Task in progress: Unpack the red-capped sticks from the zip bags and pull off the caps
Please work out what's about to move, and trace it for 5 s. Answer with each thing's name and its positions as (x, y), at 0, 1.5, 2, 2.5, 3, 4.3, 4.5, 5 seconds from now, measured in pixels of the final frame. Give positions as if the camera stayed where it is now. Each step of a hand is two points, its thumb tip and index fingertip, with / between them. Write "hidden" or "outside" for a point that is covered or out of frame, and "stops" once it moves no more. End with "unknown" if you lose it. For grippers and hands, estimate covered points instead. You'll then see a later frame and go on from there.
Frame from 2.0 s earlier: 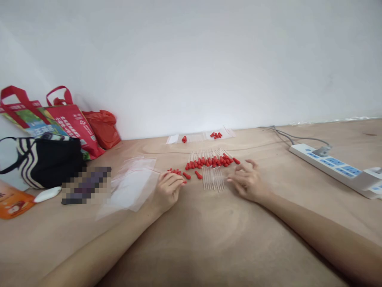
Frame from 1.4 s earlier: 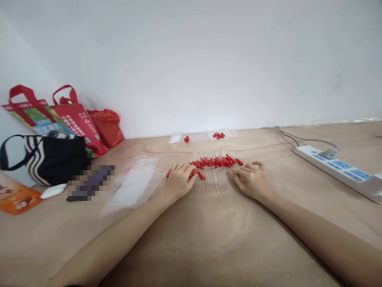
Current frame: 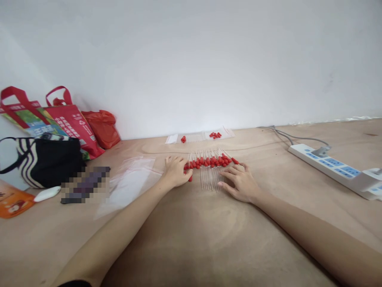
red rubber cap: hidden (201, 186) (201, 191) (182, 174) (188, 175) hidden hidden hidden
clear glass stick: hidden (209, 186) (209, 190) (229, 168) (226, 173) hidden hidden hidden
red rubber cap: hidden hidden hidden hidden hidden hidden (194, 165) (201, 186)
clear glass stick: hidden hidden hidden hidden hidden (200, 153) (203, 157) (211, 185)
left hand: (192, 170)/(189, 168) (202, 190)/(203, 184) (195, 189)/(197, 190) (182, 176)/(186, 170) (190, 175)/(190, 176) (198, 159)/(195, 161) (192, 170)/(192, 170) (199, 190)/(201, 185)
right hand: (220, 184)/(219, 176) (212, 186)/(210, 185) (219, 186)/(216, 188) (234, 172)/(228, 170) (231, 175)/(227, 174) (227, 176)/(225, 174) (227, 175)/(224, 164) (215, 185)/(212, 184)

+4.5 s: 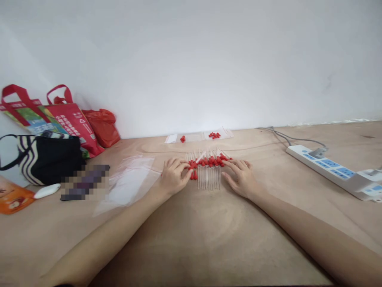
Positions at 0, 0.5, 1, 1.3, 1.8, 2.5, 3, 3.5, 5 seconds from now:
red rubber cap: (192, 165) (199, 185) (188, 188) (174, 172) (182, 174) hidden hidden hidden hidden
clear glass stick: (201, 157) (209, 184) (217, 185) (223, 170) (226, 173) hidden hidden hidden hidden
red rubber cap: hidden hidden hidden hidden hidden hidden hidden (194, 182) (179, 170)
clear glass stick: hidden hidden hidden hidden hidden hidden hidden (206, 177) (226, 166)
left hand: (191, 170)/(190, 169) (197, 189)/(199, 185) (186, 188)/(188, 189) (174, 181)/(180, 173) (184, 175)/(183, 174) (203, 167)/(201, 164) (205, 161)/(204, 161) (190, 183)/(190, 182) (177, 175)/(182, 167)
right hand: (225, 174)/(222, 164) (213, 185)/(210, 184) (220, 184)/(218, 185) (228, 173)/(223, 172) (232, 173)/(227, 173) (220, 193)/(218, 173) (223, 187)/(219, 174) (219, 184)/(217, 165) (232, 170)/(228, 169)

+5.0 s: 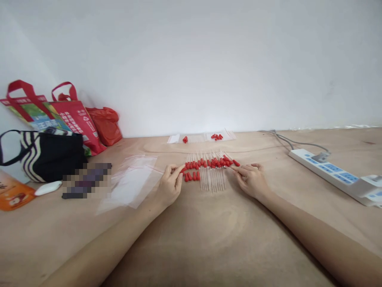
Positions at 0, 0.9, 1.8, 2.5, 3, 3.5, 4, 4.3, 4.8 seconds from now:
red rubber cap: hidden hidden (191, 170) (202, 191) (203, 194) (185, 185) (184, 170) (187, 173) hidden
clear glass stick: hidden hidden (202, 162) (211, 189) (212, 193) (223, 179) (226, 173) (224, 179) hidden
left hand: (181, 174)/(186, 167) (187, 166)/(184, 167) (187, 173)/(186, 174) (204, 194)/(205, 186) (200, 194)/(201, 195) (187, 186)/(189, 187) (187, 172)/(186, 169) (196, 174)/(190, 172) (189, 161)/(185, 165)
right hand: (236, 172)/(231, 170) (224, 182)/(224, 175) (226, 178)/(225, 164) (215, 189)/(213, 188) (217, 192)/(214, 192) (228, 182)/(225, 183) (230, 174)/(225, 172) (225, 177)/(222, 174) (218, 187)/(220, 179)

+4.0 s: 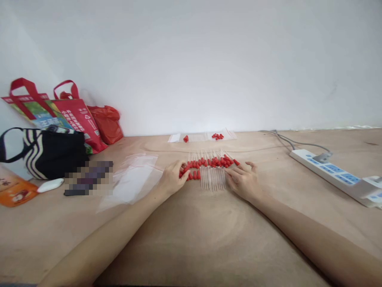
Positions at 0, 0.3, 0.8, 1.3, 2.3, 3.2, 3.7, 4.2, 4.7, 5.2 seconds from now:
red rubber cap: hidden hidden hidden hidden (203, 187) (171, 167) (176, 173) hidden hidden hidden
clear glass stick: hidden hidden hidden hidden (210, 187) (220, 169) (220, 178) hidden hidden hidden
left hand: (187, 172)/(186, 168) (196, 173)/(190, 172) (189, 161)/(185, 164) (187, 159)/(185, 162) (205, 190)/(206, 184) (171, 170)/(175, 164) (185, 173)/(181, 171) (182, 164)/(179, 165) (189, 161)/(187, 163) (201, 183)/(198, 186)
right hand: (230, 174)/(225, 172) (225, 176)/(222, 174) (218, 186)/(221, 178) (220, 184)/(222, 176) (214, 187)/(212, 186) (226, 176)/(220, 172) (220, 179)/(219, 175) (218, 187)/(219, 177) (222, 181)/(224, 175) (219, 185)/(217, 172)

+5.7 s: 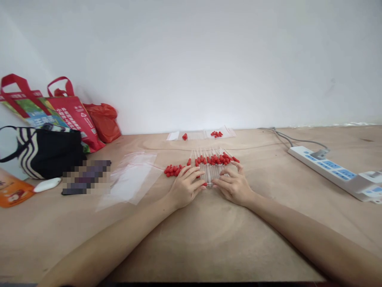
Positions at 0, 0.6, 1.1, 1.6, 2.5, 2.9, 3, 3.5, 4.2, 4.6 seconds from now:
red rubber cap: (204, 184) (201, 187) (161, 161) (164, 168) hidden hidden hidden hidden hidden hidden
clear glass stick: (211, 184) (211, 186) (219, 167) hidden hidden hidden hidden hidden hidden hidden
red rubber cap: (189, 162) (189, 162) (189, 162) (189, 162) (190, 173) (191, 178) (196, 180) (202, 183) (185, 178) (157, 159)
clear glass stick: (192, 154) (192, 154) (192, 154) (192, 154) (200, 168) (203, 175) (208, 179) (209, 183) (229, 176) (221, 167)
left hand: (204, 187)/(206, 182) (198, 187)/(199, 189) (163, 164)/(160, 158) (165, 163)/(164, 166) (189, 158)/(185, 161) (193, 177)/(191, 177) (196, 182)/(194, 182) (203, 185)/(204, 181) (188, 182)/(191, 184) (159, 163)/(159, 155)
right hand: (215, 184)/(212, 184) (220, 183)/(218, 184) (223, 170)/(219, 170) (211, 184)/(214, 173) (228, 166)/(227, 165) (217, 181)/(216, 166) (214, 185)/(212, 174) (214, 182)/(212, 182) (228, 176)/(225, 178) (223, 170)/(219, 170)

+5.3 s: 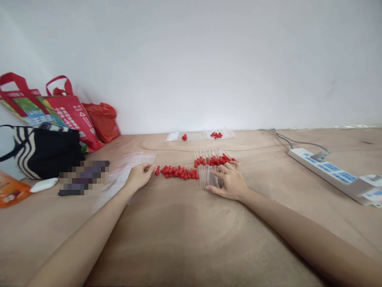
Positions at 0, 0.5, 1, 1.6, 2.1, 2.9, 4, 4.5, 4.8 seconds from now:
red rubber cap: hidden (196, 163) (197, 171) (198, 184) (202, 189) (161, 166) hidden hidden hidden
clear glass stick: hidden (196, 155) (202, 167) (210, 183) (209, 188) (223, 169) hidden hidden hidden
red rubber cap: hidden hidden hidden hidden hidden hidden hidden (201, 165) (202, 184)
clear glass stick: hidden hidden hidden hidden hidden hidden hidden (212, 159) (213, 184)
left hand: (155, 166)/(155, 169) (185, 164)/(183, 165) (204, 160)/(200, 163) (195, 185)/(194, 185) (202, 189)/(200, 190) (164, 167)/(163, 163) (218, 159)/(211, 162) (201, 168)/(199, 168) (199, 185)/(198, 184)
right hand: (207, 187)/(210, 174) (224, 169)/(223, 168) (228, 167)/(225, 167) (212, 187)/(209, 182) (211, 188)/(210, 188) (226, 172)/(222, 171) (225, 172)/(224, 168) (225, 173)/(225, 159) (214, 187)/(211, 179)

